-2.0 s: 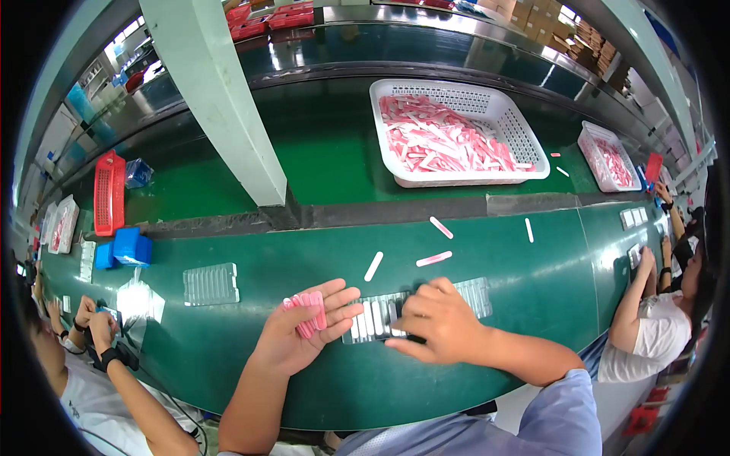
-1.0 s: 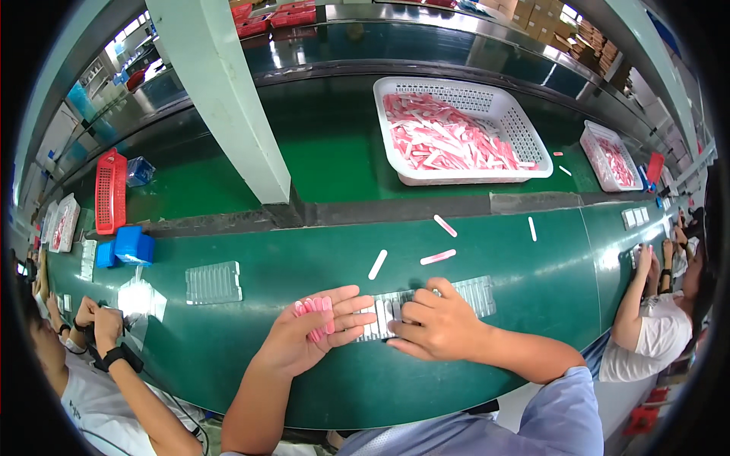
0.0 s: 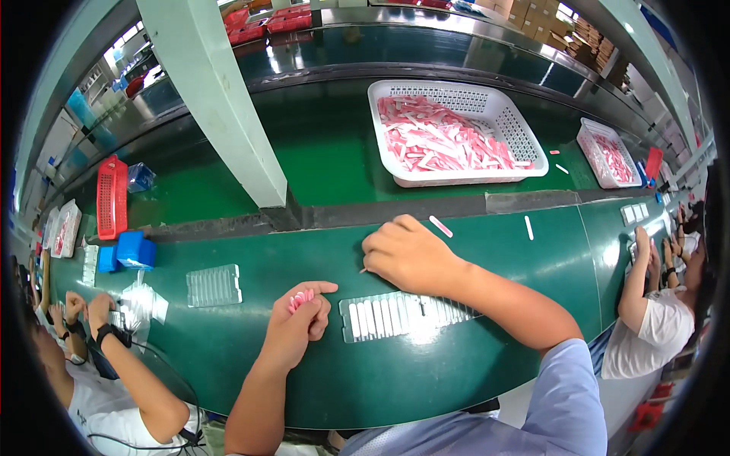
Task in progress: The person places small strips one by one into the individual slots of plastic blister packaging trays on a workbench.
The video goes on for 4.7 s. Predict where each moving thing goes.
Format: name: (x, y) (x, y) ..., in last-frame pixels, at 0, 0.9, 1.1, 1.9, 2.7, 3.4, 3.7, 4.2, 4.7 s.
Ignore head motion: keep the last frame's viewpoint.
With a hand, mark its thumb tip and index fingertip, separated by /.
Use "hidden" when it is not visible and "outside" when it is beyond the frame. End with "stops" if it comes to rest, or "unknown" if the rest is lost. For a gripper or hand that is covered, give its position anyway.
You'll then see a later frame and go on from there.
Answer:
bunch of pink and white strips: (300, 300) hidden hidden (336, 338) (329, 325) (358, 392) (357, 391) (375, 398) (398, 394)
small pink and white strip: (366, 268) (402, 314) (401, 311) hidden hidden hidden hidden hidden hidden
small pink and white strip: hidden hidden hidden hidden hidden (466, 353) (467, 316) (435, 311) (442, 313)
left hand: (319, 299)/(333, 290) (342, 344)/(369, 318) (346, 351)/(370, 321) (362, 346)/(387, 327) (352, 330)/(375, 305) (380, 405)/(405, 377) (379, 402)/(402, 374) (395, 414)/(415, 379) (424, 407)/(443, 374)
right hand: (374, 272)/(378, 266) (422, 329)/(414, 319) (420, 326)/(410, 315) (365, 335)/(359, 318) (420, 331)/(417, 311) (481, 360)/(485, 365) (470, 330)/(480, 330) (434, 298)/(435, 282) (431, 379)/(422, 372)

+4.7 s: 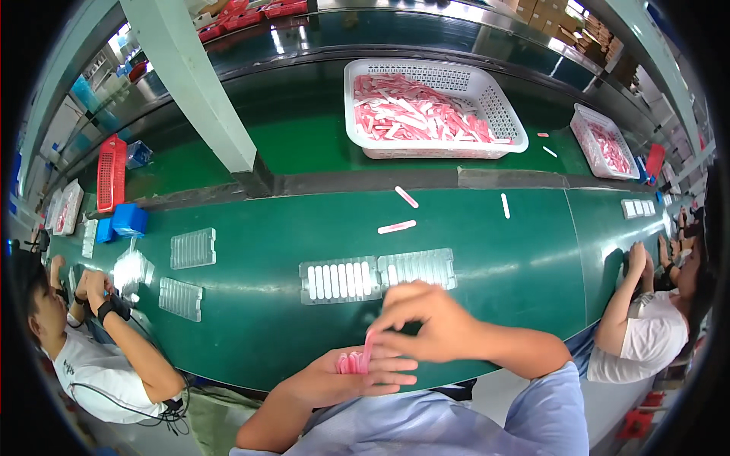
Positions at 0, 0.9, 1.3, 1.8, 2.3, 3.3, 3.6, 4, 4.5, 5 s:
bunch of pink and white strips: (351, 364) (327, 365) (324, 367) (353, 372) (341, 367) (351, 361) (355, 361) (339, 358) stops
small pink and white strip: (367, 351) (411, 270) (397, 275) (389, 276) stops
small pink and white strip: hidden hidden hidden hidden hidden (384, 346) (394, 321) (417, 297) (432, 263) (420, 268)
small pink and white strip: hidden hidden hidden hidden hidden hidden (386, 353) (367, 348) stops
left hand: (375, 380)/(400, 349) (348, 382)/(370, 351) (345, 384)/(368, 351) (372, 389)/(400, 357) (361, 384)/(388, 355) (384, 373)/(398, 345) (385, 359)/(404, 359) (364, 355)/(384, 355) stops
right hand: (381, 350)/(372, 341) (422, 264)/(422, 263) (402, 280)/(391, 244) (372, 358)/(368, 343) (414, 301)/(413, 285) (396, 340)/(390, 339) (409, 310)/(404, 308) (434, 305)/(427, 296) (441, 272)/(445, 271) (427, 303)/(422, 280)

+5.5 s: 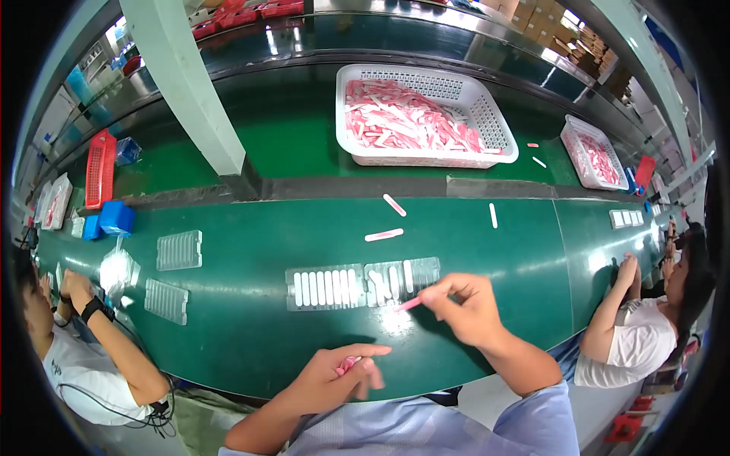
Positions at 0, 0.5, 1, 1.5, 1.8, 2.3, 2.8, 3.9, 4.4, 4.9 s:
bunch of pink and white strips: (348, 366) (371, 313) (367, 316) (360, 312) (359, 300) (352, 295) (367, 310) (362, 306) (356, 301) (354, 299)
small pink and white strip: (411, 303) (419, 276) hidden hidden hidden hidden hidden hidden hidden hidden
small pink and white strip: hidden hidden hidden hidden hidden hidden hidden (403, 288) (435, 251) (424, 275)
left hand: (375, 364)/(389, 355) (384, 305)/(380, 293) (387, 310)/(386, 295) (382, 308)/(379, 288) (380, 299)/(376, 279) (371, 298)/(394, 285) (396, 332)/(410, 299) (391, 315)/(401, 303) (378, 308)/(395, 288) (371, 305)/(392, 286)
right hand: (425, 296)/(422, 301) (425, 268)/(426, 270) (406, 284)/(399, 258) (420, 280)/(418, 274) (418, 286)/(418, 281) (416, 296)/(410, 277) (403, 300)/(406, 291) (418, 283)/(416, 275) (451, 251)/(454, 247) (431, 293)/(428, 285)

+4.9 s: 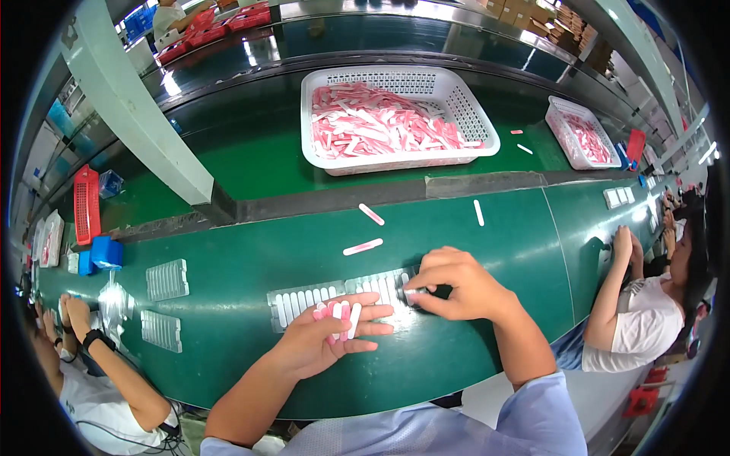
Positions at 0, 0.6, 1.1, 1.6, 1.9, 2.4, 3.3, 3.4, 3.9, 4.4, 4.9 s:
bunch of pink and white strips: (338, 317) (339, 316) (328, 310) (335, 319) (337, 319) (332, 314) (354, 333) (357, 336) (344, 328) (344, 349) (334, 332)
small pink and white strip: hidden (371, 319) (373, 310) (381, 306) (378, 307) (421, 272) hidden hidden hidden hidden hidden
small pink and white strip: hidden hidden hidden hidden hidden hidden hidden (376, 339) (404, 276) (417, 268) (419, 269)
left hand: (355, 322)/(376, 299) (357, 315)/(381, 307) (351, 305)/(368, 288) (361, 314)/(380, 298) (364, 317)/(382, 304) (358, 315)/(371, 298) (381, 341)/(393, 315) (381, 343)/(393, 317) (367, 338)/(385, 320) (372, 359)/(379, 359) (357, 325)/(359, 303)
right hand: (416, 303)/(413, 296) (409, 321)/(394, 320) (389, 315)/(387, 303) (396, 303)/(394, 300) (396, 297)/(393, 298) (431, 266)/(433, 266) (382, 333)/(374, 323) (385, 332)/(377, 326) (423, 261)/(421, 264) (420, 276)/(418, 262) (416, 283)/(407, 257)

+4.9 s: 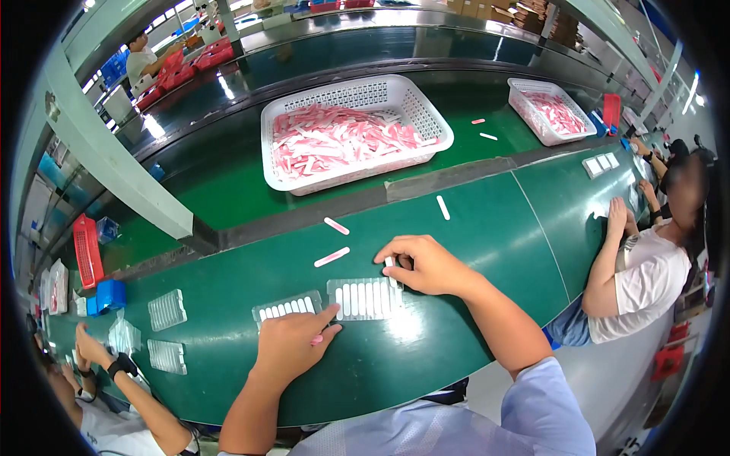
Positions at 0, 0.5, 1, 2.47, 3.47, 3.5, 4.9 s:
bunch of pink and white strips: (317, 340) (335, 336) (334, 328) (342, 370) (204, 348) (187, 356) hidden
clear plastic blister tray: (365, 299) (366, 297) (366, 298) (358, 303) (366, 300) (363, 302) (174, 347)
clear plastic blister tray: (167, 357) (167, 357) (167, 357) (167, 357) (167, 357) (167, 357) (292, 373)
left hand: (338, 332)/(337, 310) (347, 331)/(339, 310) (349, 326)/(338, 297) (366, 349)/(367, 346) (220, 348)/(207, 336) (201, 351)/(186, 339) (319, 397)/(302, 373)
right hand: (389, 284)/(378, 261) (394, 304)/(378, 267) (391, 348)/(385, 334) (384, 341)/(380, 335) (405, 320)/(389, 286) (403, 319)/(387, 283) (187, 323)/(178, 311)

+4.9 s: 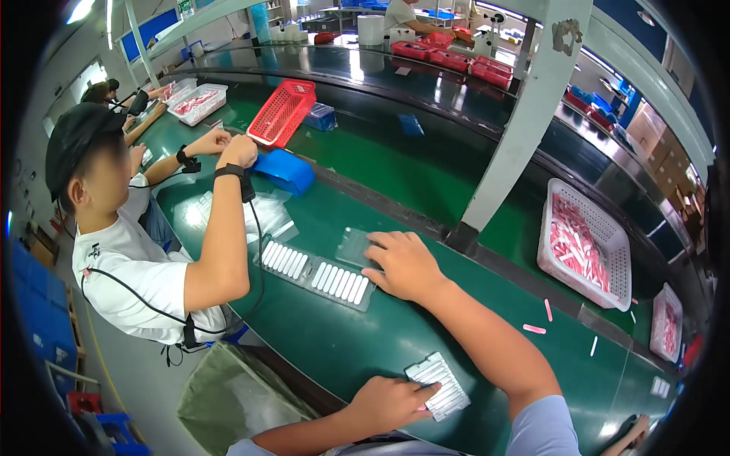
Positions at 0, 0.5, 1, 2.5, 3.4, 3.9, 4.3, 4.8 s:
bunch of pink and white strips: hidden hidden (488, 380) (452, 344) (455, 347) (463, 372) (466, 369) (469, 367)
clear plastic blister tray: (358, 247) (510, 373) (547, 395) (556, 379) stops
clear plastic blister tray: (438, 385) (419, 356) (500, 371) stops
left hand: (429, 415)/(436, 388) (418, 386)/(414, 361) (502, 393)/(502, 379) (466, 357)/(472, 340) (470, 360)/(477, 344) (474, 383)/(486, 355) (480, 371)/(489, 368) (477, 368)/(480, 382)
right hand: (369, 271)/(369, 254) (504, 395)/(511, 380) (527, 411)/(541, 385) (485, 382)/(496, 377) (491, 390)/(500, 382) (483, 376)/(484, 364) (488, 372)/(488, 363) (497, 374)/(492, 362)

